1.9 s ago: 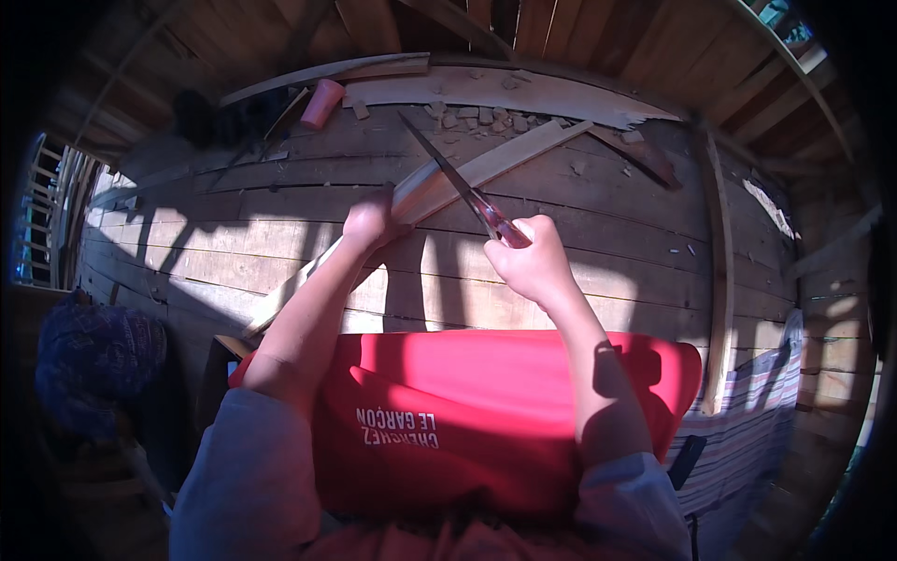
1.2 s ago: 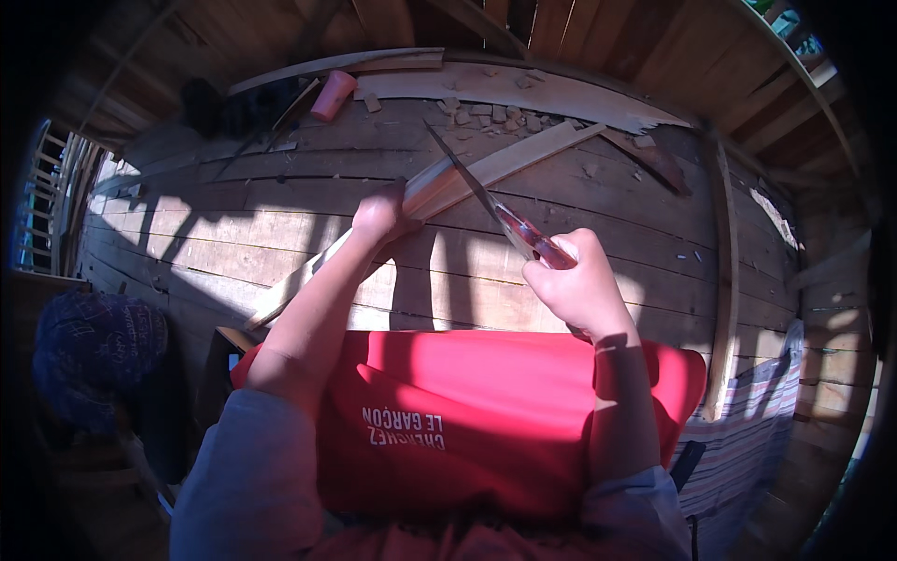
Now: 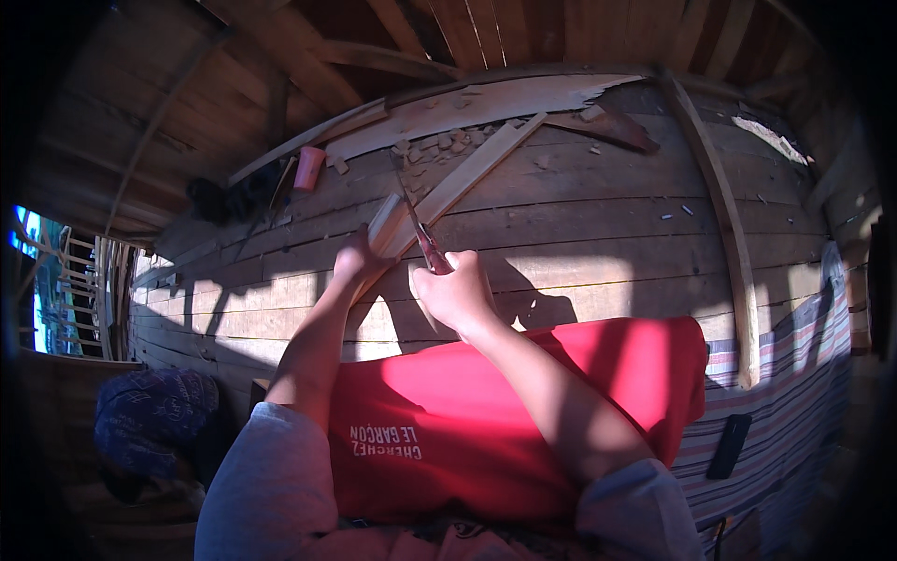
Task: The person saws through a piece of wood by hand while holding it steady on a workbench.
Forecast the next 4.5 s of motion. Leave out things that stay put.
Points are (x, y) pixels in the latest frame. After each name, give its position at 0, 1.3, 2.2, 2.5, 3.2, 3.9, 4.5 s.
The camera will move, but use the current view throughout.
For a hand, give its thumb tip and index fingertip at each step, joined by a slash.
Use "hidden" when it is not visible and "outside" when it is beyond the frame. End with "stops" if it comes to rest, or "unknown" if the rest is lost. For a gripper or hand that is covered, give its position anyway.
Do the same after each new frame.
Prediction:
hand saw with red-brown handle: (415, 220) (447, 192) (382, 226) (393, 216) (397, 227) (380, 219) (391, 237)
short pale wooden beam: (356, 255) (352, 278) (358, 276) (357, 274) (359, 273) (358, 274) (351, 278)
left hand: (396, 262)/(366, 229) (377, 281)/(360, 258) (386, 263)/(372, 247) (389, 264)/(374, 241) (390, 260)/(374, 247) (389, 249)/(374, 246) (381, 255)/(366, 254)
right hand: (423, 274)/(442, 289) (468, 192)/(493, 230) (421, 252)/(435, 268) (428, 241)/(444, 266) (437, 256)/(451, 276) (415, 251)/(438, 273) (436, 274)/(466, 295)

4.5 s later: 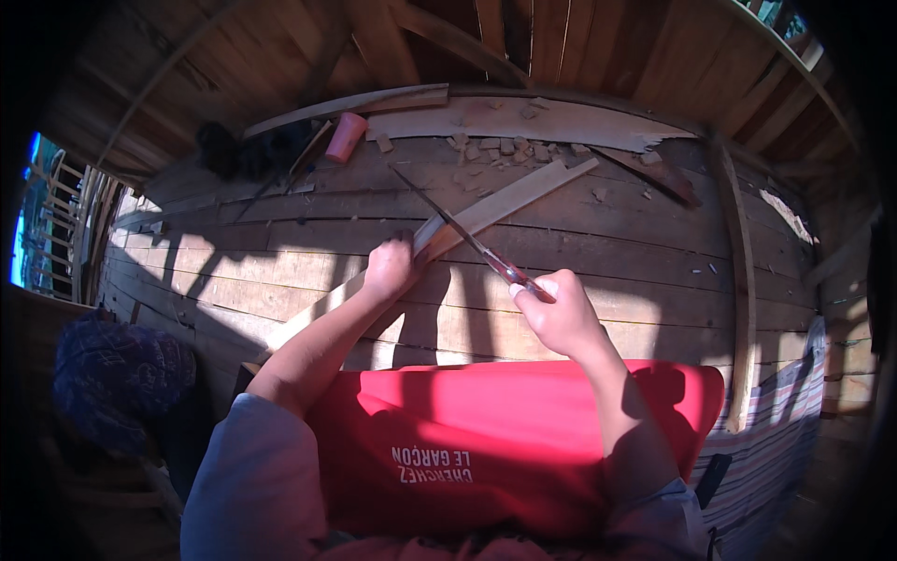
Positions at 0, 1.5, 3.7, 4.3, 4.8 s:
hand saw with red-brown handle: (471, 238) (460, 215) (465, 249) (463, 233) (463, 268)
left hand: (425, 249)/(406, 242) (439, 258)/(417, 236) (436, 256)/(419, 230) stops
right hand: (514, 291)/(537, 318) (486, 244)/(494, 270) (492, 324)/(506, 342) (483, 304)/(496, 322) (483, 331)/(499, 350)

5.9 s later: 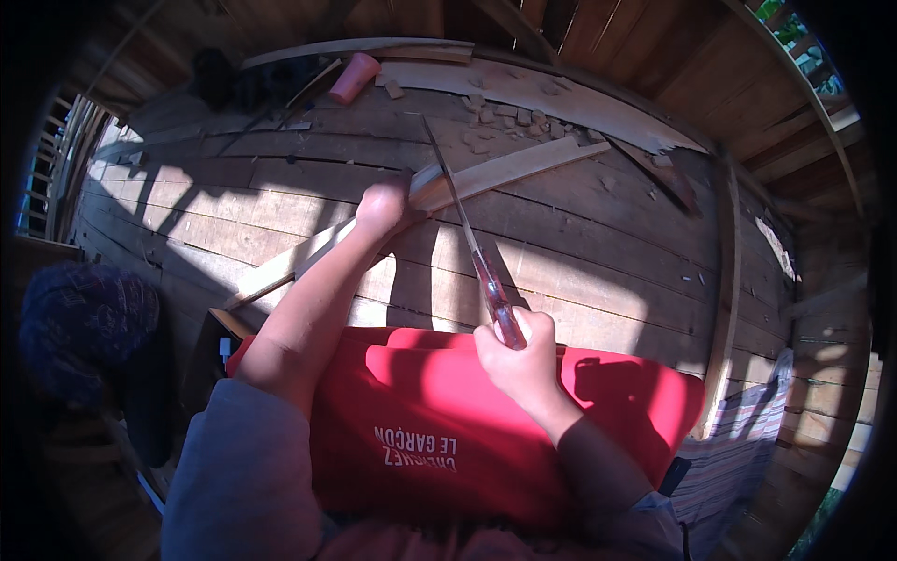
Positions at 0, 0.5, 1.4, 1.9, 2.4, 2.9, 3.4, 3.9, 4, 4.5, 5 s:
hand saw with red-brown handle: (469, 236) (465, 189) (475, 243) (471, 201) (474, 244) (474, 202) (469, 223) (478, 223) (472, 202) (471, 226) (470, 212)
short pale wooden beam: (374, 219) (382, 213) (376, 212) (378, 207) (371, 210) (380, 203) (371, 211) (376, 206) (374, 205) (368, 203) (377, 199)
right hand: (483, 307)/(500, 329) (481, 273)/(497, 292) (483, 316)/(498, 338) (480, 275)/(499, 295) (483, 323)/(506, 345) (478, 286)/(494, 307) (485, 308)/(508, 330) (483, 295)/(500, 317) (476, 284)/(490, 306) (473, 309)/(490, 329) (467, 303)/(483, 322)

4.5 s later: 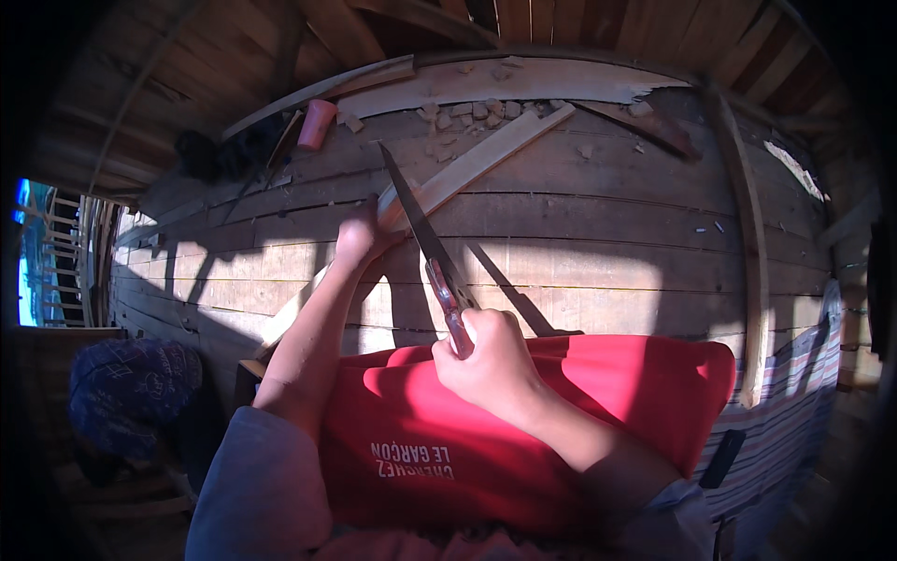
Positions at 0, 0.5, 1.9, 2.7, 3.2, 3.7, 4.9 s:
hand saw with red-brown handle: (428, 241) (425, 227) (452, 211) (531, 181) (485, 183) (434, 184) (450, 179)
short pale wooden beam: (356, 237) (363, 231) (370, 236) (365, 232) (358, 227) (371, 229) (380, 225)
left hand: (406, 233)/(377, 201) (410, 232)/(381, 199) (419, 230)/(398, 190) (409, 230)/(398, 181) (399, 215)/(390, 199) (408, 212)/(395, 192) (424, 209)/(410, 186)
right hand: (449, 321)/(469, 338) (443, 316)/(462, 332) (503, 266)/(519, 285) (580, 233)/(590, 254) (539, 244)/(552, 258) (480, 232)/(502, 261) (487, 222)/(506, 249)

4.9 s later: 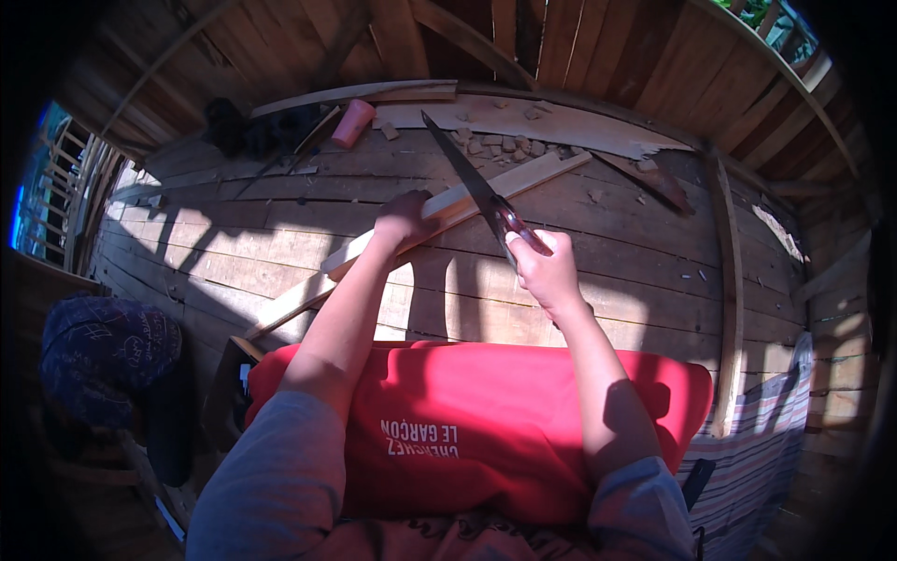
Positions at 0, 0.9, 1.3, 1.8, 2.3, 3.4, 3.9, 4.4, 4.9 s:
hand saw with red-brown handle: (482, 195) (479, 211) (487, 221) (481, 209) (496, 222) (480, 200) (487, 215) (481, 218) (483, 200)
right hand: (508, 237)/(521, 263) (507, 267)/(523, 290) (516, 284)/(530, 305) (501, 273)/(516, 290) (536, 285)/(548, 305) (505, 264)/(521, 280) (530, 283)/(548, 300) (515, 284)/(534, 298) (512, 267)/(531, 282)

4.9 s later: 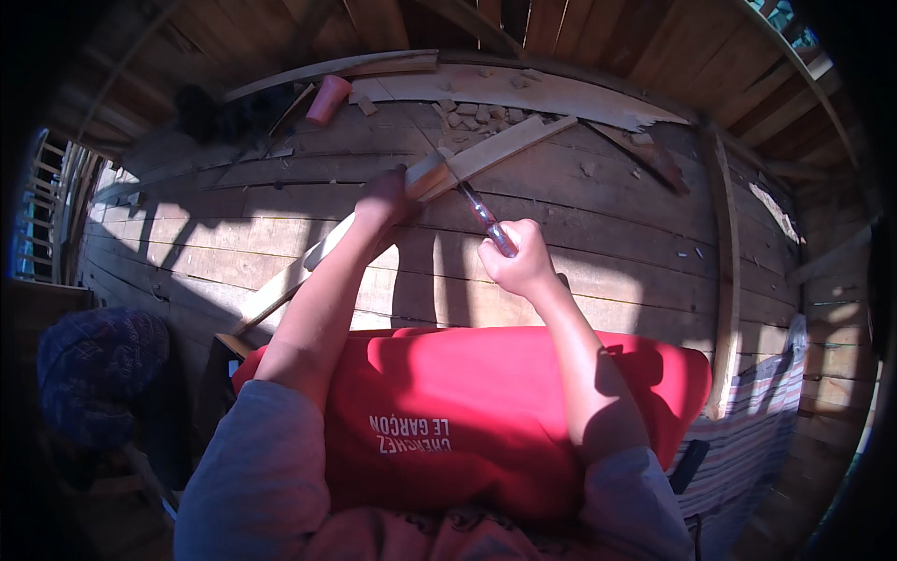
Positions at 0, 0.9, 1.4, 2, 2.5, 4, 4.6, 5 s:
hand saw with red-brown handle: (457, 180) (453, 173) (466, 193) (466, 178) (457, 177) (448, 162) (440, 162) (457, 170)
short pale wooden beam: (373, 209) (373, 210) (356, 217) (373, 208) (373, 204) (364, 213) stops
right hand: (492, 249)/(512, 264) (495, 243)/(515, 255) (525, 252)/(545, 267) (513, 246)/(534, 257) (500, 239)/(523, 247) (487, 211)/(503, 231) (480, 219)/(499, 234) (496, 192)/(490, 220)

